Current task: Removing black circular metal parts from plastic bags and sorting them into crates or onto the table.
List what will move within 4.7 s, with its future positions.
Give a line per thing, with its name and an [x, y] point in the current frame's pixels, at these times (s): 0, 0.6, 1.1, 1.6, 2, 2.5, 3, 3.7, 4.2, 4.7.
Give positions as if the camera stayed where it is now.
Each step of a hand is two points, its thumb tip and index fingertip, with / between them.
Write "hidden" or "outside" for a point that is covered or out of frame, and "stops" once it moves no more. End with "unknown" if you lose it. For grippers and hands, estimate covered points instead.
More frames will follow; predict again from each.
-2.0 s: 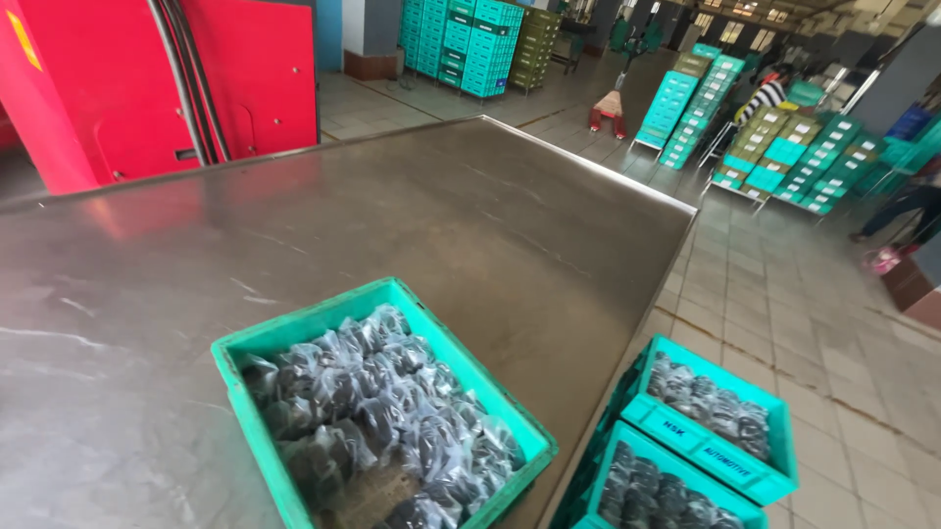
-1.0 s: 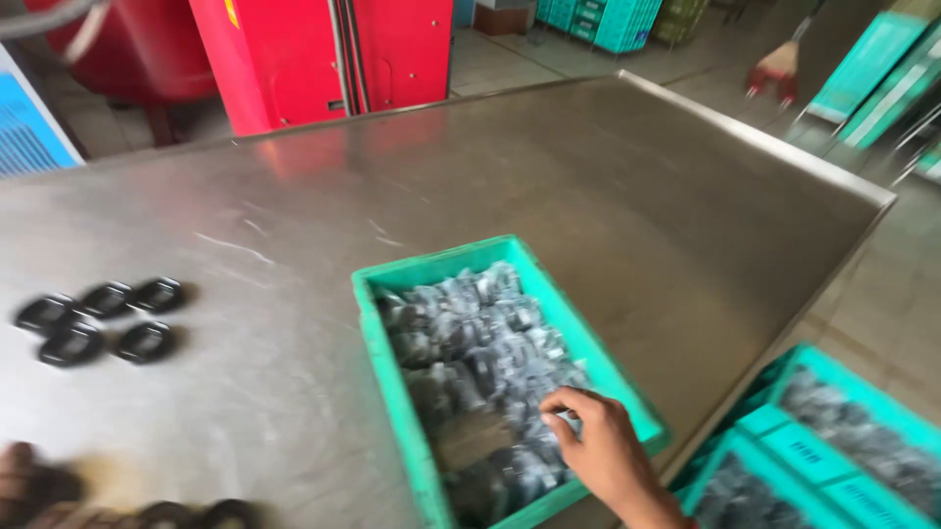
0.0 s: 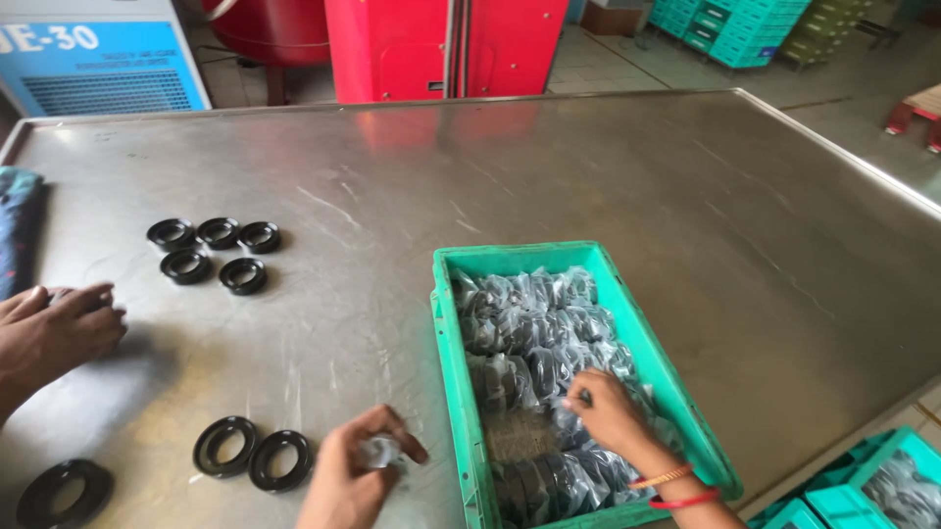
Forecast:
black metal ring: [281, 460] [281, 460] [281, 460] [281, 460] [256, 453] [213, 422] [198, 422] stops
black metal ring: [576, 423] [536, 430] [546, 448] [557, 442] [538, 419] [314, 528] [289, 512] stops
black metal ring: hidden hidden hidden hidden hidden hidden [586, 428] [562, 427] [557, 409] [562, 414]
bunch of clear plastic bags: [376, 453] [481, 495] [475, 485] [476, 437] outside [204, 511] [268, 507] [486, 473] [510, 463] [495, 439]
left hand: [391, 474]/[412, 456] [521, 441]/[491, 372] [507, 421]/[523, 406] [482, 367]/[475, 367] [298, 473]/[283, 445] [223, 436]/[221, 435] [281, 448]/[273, 420] [551, 437]/[529, 420] [549, 408]/[548, 398] [483, 395]/[479, 378]
right hand: [566, 402]/[577, 403] [599, 385]/[589, 380] [567, 449]/[546, 412] [541, 453]/[529, 428] [529, 435]/[525, 413] outside [597, 444]/[576, 434] [564, 403]/[557, 406] [574, 403]/[560, 383] [561, 411]/[550, 390]

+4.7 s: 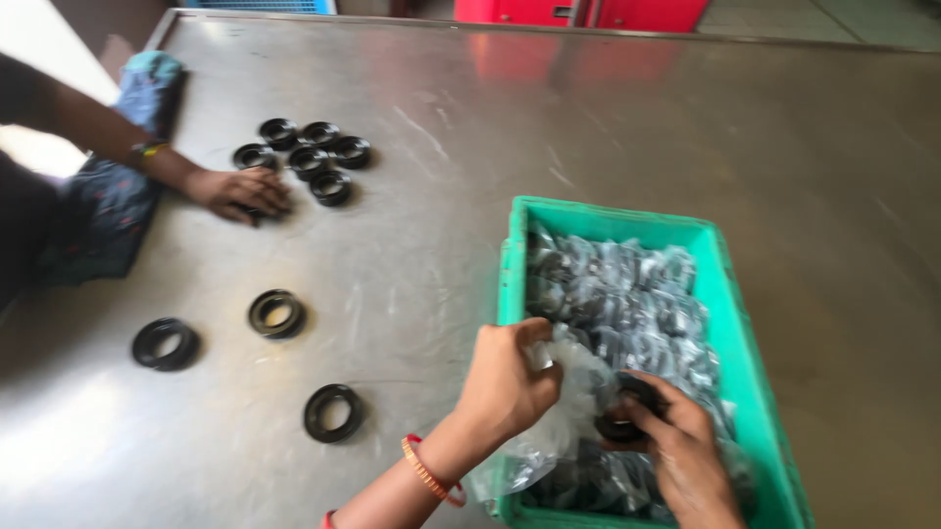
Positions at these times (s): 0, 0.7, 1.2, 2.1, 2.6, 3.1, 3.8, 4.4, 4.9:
black metal ring: [334, 413] [298, 395] [263, 376] [242, 369] stops
black metal ring: [629, 410] [387, 490] [332, 453] [332, 453] [332, 453] [332, 453] [333, 438] hidden hidden
black metal ring: hidden hidden hidden [593, 400] [603, 408] [593, 435] [484, 460] [373, 420] [367, 428]
bunch of clear plastic bags: [547, 419] [276, 479] [255, 445] [461, 487] [495, 465] [502, 445] [291, 513] [277, 436] [301, 415]
left hand: [546, 369]/[545, 349] [303, 419]/[300, 407] [296, 382]/[260, 367] [601, 470]/[528, 437] [585, 431]/[587, 410] [554, 390]/[540, 387] [355, 467]/[326, 431] [338, 380]/[316, 365] [335, 362]/[330, 342]
right hand: [629, 407]/[621, 380] [392, 526]/[388, 527] [460, 459]/[430, 447] [640, 381]/[630, 386] [644, 398]/[625, 391] [589, 426]/[592, 400] [491, 487]/[486, 450] [379, 458]/[363, 450] [576, 349]/[582, 331]

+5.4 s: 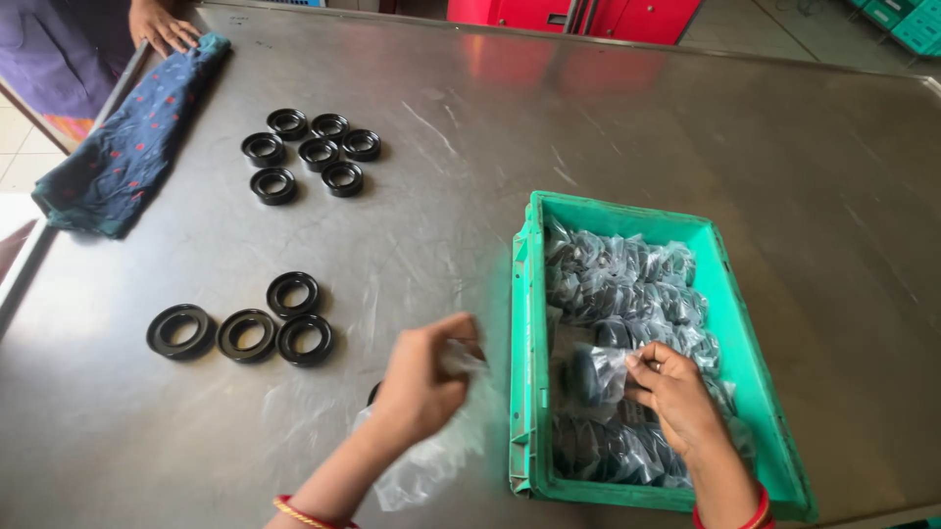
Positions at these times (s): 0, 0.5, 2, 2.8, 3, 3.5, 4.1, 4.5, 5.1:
black metal ring: [385, 400] [385, 400] [385, 400] [390, 401] [391, 401] [380, 370] [353, 329] stops
black metal ring: [591, 376] [616, 376] [631, 368] [626, 374] [613, 384] [421, 426] [399, 398] [382, 377] [382, 377]
bunch of clear plastic bags: [434, 441] [500, 382] [534, 409] [471, 393] [332, 453] [303, 419] [381, 409] outside hidden
left hand: [454, 379]/[471, 355] [587, 390]/[585, 386] [607, 367]/[588, 338] [480, 350]/[480, 339] [393, 419]/[388, 378] [364, 363]/[358, 367] [380, 284]/[409, 313] [716, 515]/[693, 462] outside/[754, 499]
right hand: [631, 358]/[631, 363] [643, 363]/[638, 360] [640, 374]/[632, 333] [615, 373]/[629, 350] [597, 386]/[605, 363] [425, 463]/[411, 460] [377, 447]/[415, 343] outside outside

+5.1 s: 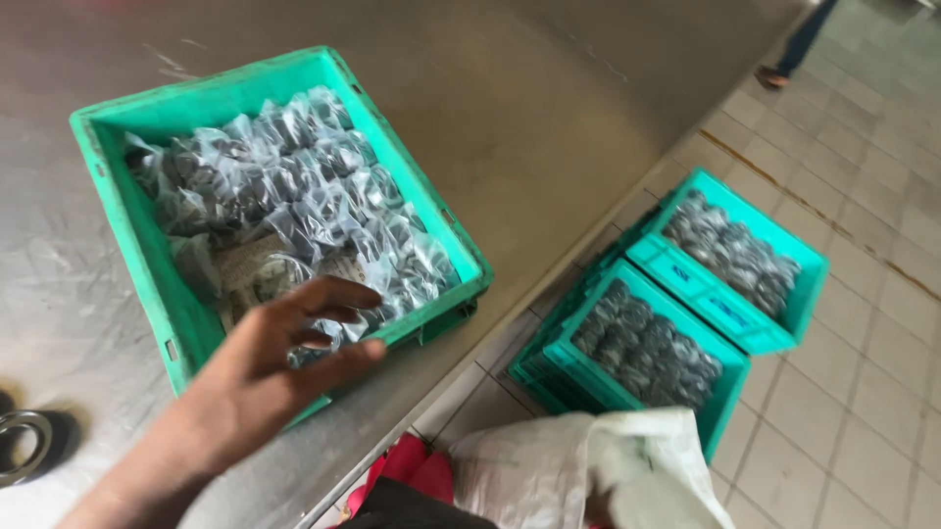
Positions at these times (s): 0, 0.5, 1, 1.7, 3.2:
left hand: [377, 353]/[379, 311] [326, 281]/[321, 264] [372, 286]/[359, 288] [316, 215]/[310, 256] [303, 226]/[317, 216]

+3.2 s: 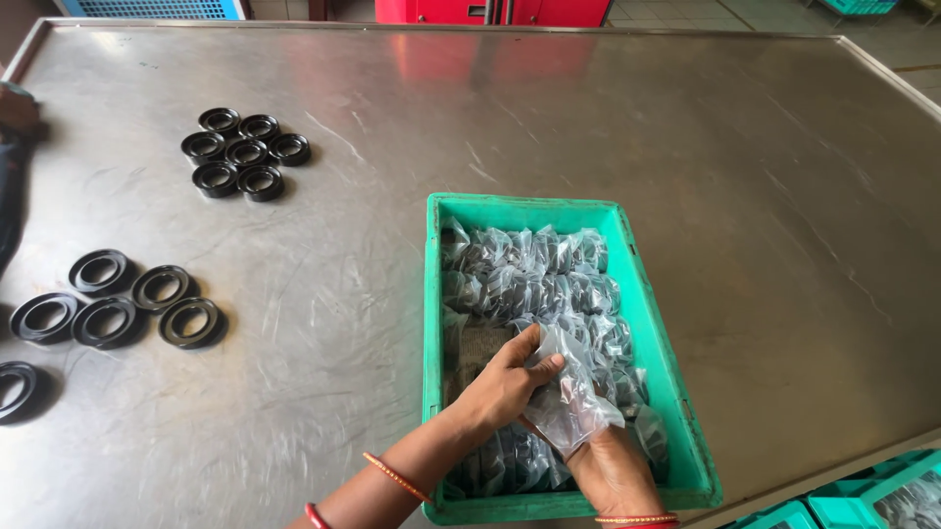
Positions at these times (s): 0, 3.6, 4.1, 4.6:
crumpled clear plastic bags: [570, 385] hidden hidden [521, 394]
right hand: [585, 402]/[567, 378] [506, 397]/[509, 400] [532, 378]/[534, 383] [592, 384]/[586, 384]

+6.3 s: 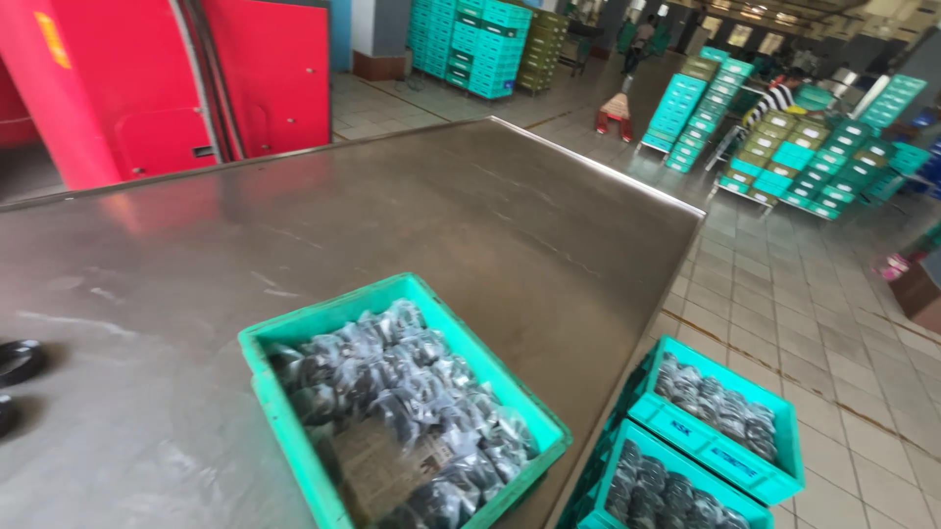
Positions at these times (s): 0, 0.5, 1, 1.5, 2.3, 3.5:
black metal ring: hidden hidden hidden [415, 431] [385, 467] outside
crumpled clear plastic bags: hidden hidden outside outside [342, 449] outside

